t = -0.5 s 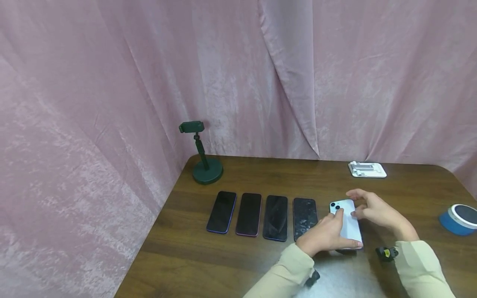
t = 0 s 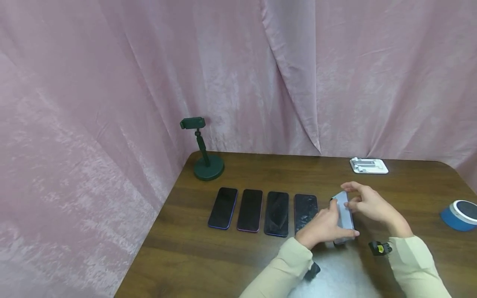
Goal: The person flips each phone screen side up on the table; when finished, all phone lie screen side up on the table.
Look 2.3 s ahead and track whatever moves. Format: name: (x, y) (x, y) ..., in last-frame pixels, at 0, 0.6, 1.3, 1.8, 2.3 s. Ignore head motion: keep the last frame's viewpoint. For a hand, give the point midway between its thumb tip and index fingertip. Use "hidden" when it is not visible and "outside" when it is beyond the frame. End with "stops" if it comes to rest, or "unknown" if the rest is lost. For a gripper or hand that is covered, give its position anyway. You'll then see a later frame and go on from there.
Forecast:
left hand: (342, 214) (337, 217) (337, 224) (331, 223) (334, 232)
right hand: (339, 195) (335, 193) (334, 203) (337, 206) (336, 207)

